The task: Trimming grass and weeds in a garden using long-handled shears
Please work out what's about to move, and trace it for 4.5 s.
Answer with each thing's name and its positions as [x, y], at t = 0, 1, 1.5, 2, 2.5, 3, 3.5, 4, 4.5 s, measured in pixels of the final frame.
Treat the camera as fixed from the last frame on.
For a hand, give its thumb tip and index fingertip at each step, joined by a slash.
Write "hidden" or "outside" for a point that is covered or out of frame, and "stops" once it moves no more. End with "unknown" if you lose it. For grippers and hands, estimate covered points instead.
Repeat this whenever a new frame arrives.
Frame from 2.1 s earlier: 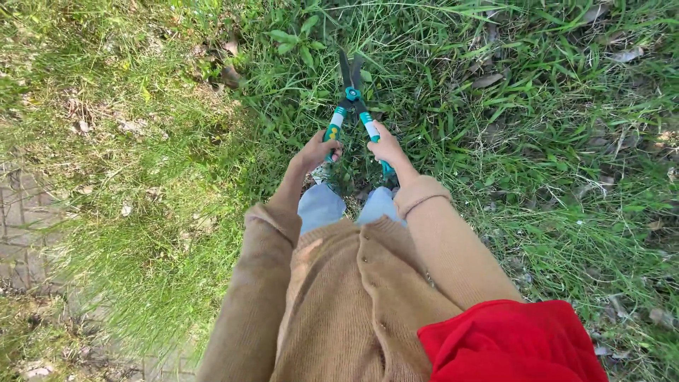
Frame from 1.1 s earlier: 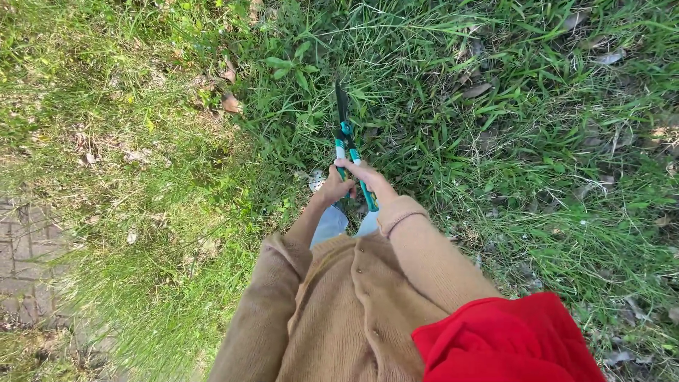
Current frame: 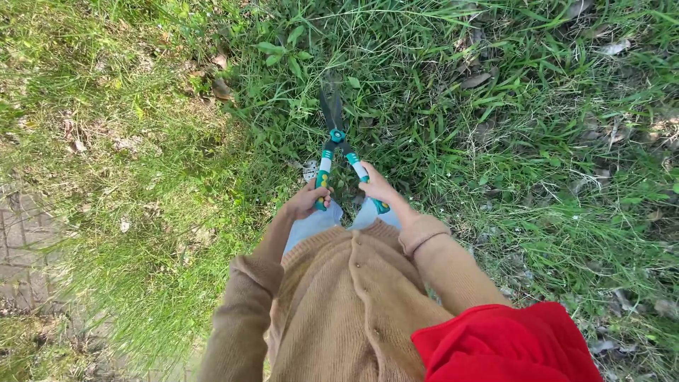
teal and white garden shears: [337, 145] [305, 142] [310, 147] [310, 152] [297, 149] [295, 169] [273, 170] [278, 168] [285, 173]
left hand: [329, 192]/[329, 186] [310, 166]/[310, 167] [338, 181]/[326, 176] [338, 190]/[330, 184] [298, 194]/[294, 185] [299, 208]/[298, 203] [294, 204]/[286, 200] [312, 197]/[302, 195] [315, 197]/[304, 199]
right hand: [359, 185]/[360, 163] [306, 158]/[326, 161] [287, 174]/[325, 175] [309, 179]/[331, 171] [327, 167]/[327, 150] [325, 179]/[324, 165] [288, 184]/[297, 167] [266, 200]/[302, 171] [291, 199]/[313, 173]

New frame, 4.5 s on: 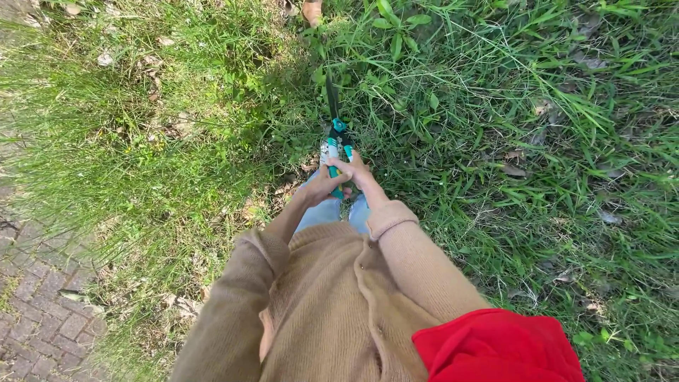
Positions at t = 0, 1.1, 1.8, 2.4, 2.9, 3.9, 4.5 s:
teal and white garden shears: [338, 134] [286, 146] [265, 96] [272, 102] [278, 109] [248, 94] [254, 97]
left hand: [356, 174]/[337, 167] [289, 198]/[283, 192] [269, 136]/[267, 134] [300, 143]/[287, 139] [295, 143]/[279, 143] [244, 139]/[245, 142] [278, 140]/[270, 138]
right hand: [326, 159]/[353, 151] [328, 166]/[330, 148] [297, 123]/[301, 107] [256, 126]/[308, 123] [265, 137]/[300, 138] [281, 123]/[280, 105] [231, 119]/[289, 106]

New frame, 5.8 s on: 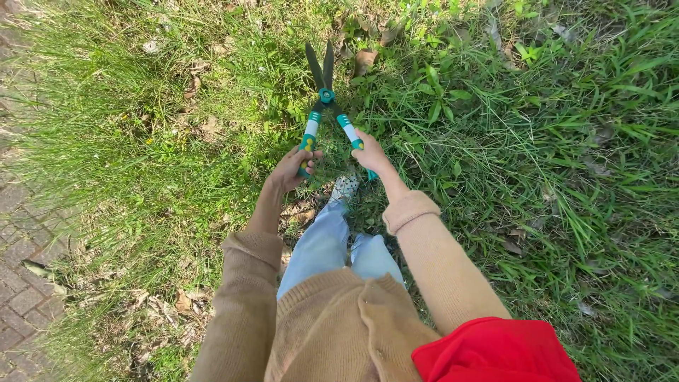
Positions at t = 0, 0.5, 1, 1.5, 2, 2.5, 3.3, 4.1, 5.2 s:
teal and white garden shears: [326, 105] [323, 69] [334, 99] [346, 127] [372, 122] [416, 124] [462, 81] [456, 119] [447, 148]
left hand: [313, 153]/[313, 147] [303, 94]/[306, 98] [344, 137]/[332, 134] [361, 172]/[345, 165] [376, 186]/[362, 169] [392, 179]/[390, 159] [430, 105]/[426, 100] [429, 160]/[421, 142] [407, 201]/[407, 180]
right hand: [350, 153]/[355, 130] [343, 106]/[348, 91] [322, 111]/[357, 126] [328, 158]/[362, 158] [347, 162]/[386, 152] [408, 174]/[423, 161] [456, 126]/[469, 114] [442, 128]/[451, 153] [418, 165]/[427, 179]

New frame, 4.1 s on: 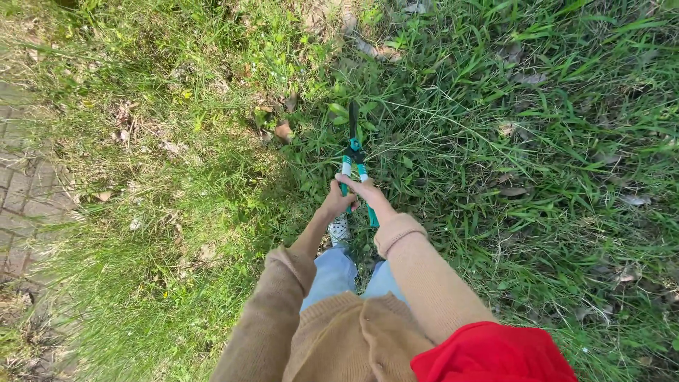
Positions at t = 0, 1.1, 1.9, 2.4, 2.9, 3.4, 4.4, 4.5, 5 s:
teal and white garden shears: [354, 153] [361, 180] [325, 141] [328, 113] [352, 152] [346, 168] [378, 204] [388, 199] [426, 166]
left hand: [357, 195]/[346, 183] [356, 242]/[348, 222] [305, 176]/[303, 169] [325, 149]/[317, 146] [357, 188]/[338, 178] [354, 211]/[341, 206] [352, 239]/[350, 231] [361, 228]/[359, 217] [410, 179]/[406, 176]
right hand: [336, 174]/[368, 181] [340, 210]/[365, 212] [341, 174]/[347, 158] [333, 135]/[349, 135] [340, 165]/[352, 175] [334, 199]/[355, 195] [383, 248]/[392, 231] [392, 242]/[402, 226] [416, 204]/[426, 195]

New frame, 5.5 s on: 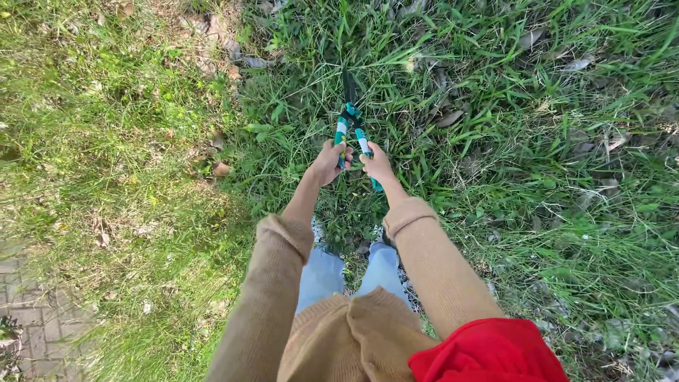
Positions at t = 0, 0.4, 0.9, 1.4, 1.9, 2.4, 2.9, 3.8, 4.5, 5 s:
teal and white garden shears: [350, 118] [348, 111] [347, 123] [330, 141] [308, 169] [324, 172] [336, 155] [363, 114] [368, 105] [366, 124]
left hand: [344, 143]/[340, 142] [349, 143]/[339, 139] [358, 167]/[342, 158] [349, 186]/[328, 186] [334, 212]/[319, 209] [328, 224]/[324, 210] [317, 201]/[320, 188] [354, 146]/[351, 140] [365, 133]/[360, 128] [377, 163]/[362, 153]
right hand: [361, 153]/[369, 142] [357, 140]/[365, 138] [323, 148]/[349, 159] [322, 176]/[344, 170] [309, 200]/[323, 194] [334, 210]/[342, 196] [356, 198]/[360, 180] [374, 156]/[381, 143] [379, 143]/[385, 135] [359, 146]/[355, 153]

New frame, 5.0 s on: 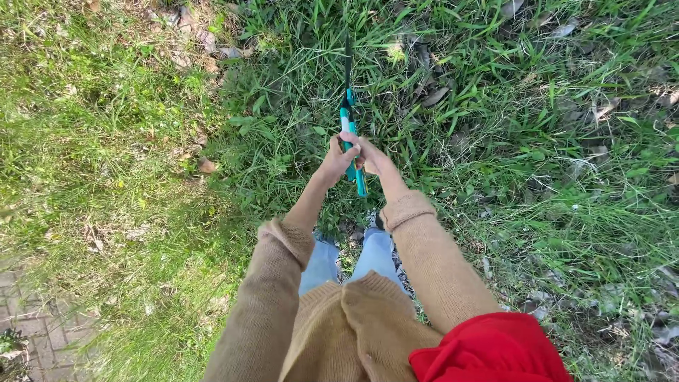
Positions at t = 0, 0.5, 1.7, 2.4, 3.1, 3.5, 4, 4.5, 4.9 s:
teal and white garden shears: [347, 106] [338, 139] [389, 199] [371, 179] [389, 181] [377, 195] [360, 205] stops
left hand: [361, 145]/[346, 136] [349, 192]/[334, 192] [316, 227]/[310, 221] [382, 237]/[368, 221] [379, 244]/[369, 215] [360, 258]/[352, 229] [342, 265]/[337, 237] [347, 268]/[340, 236] [346, 268]/[338, 237]
right hand: [341, 130]/[339, 138] [337, 169]/[339, 177] [373, 224]/[380, 229] [381, 223]/[390, 205] [396, 178]/[407, 172] [378, 181]/[389, 181] [358, 192]/[372, 190] [365, 186]/[371, 186] [359, 195]/[366, 184]

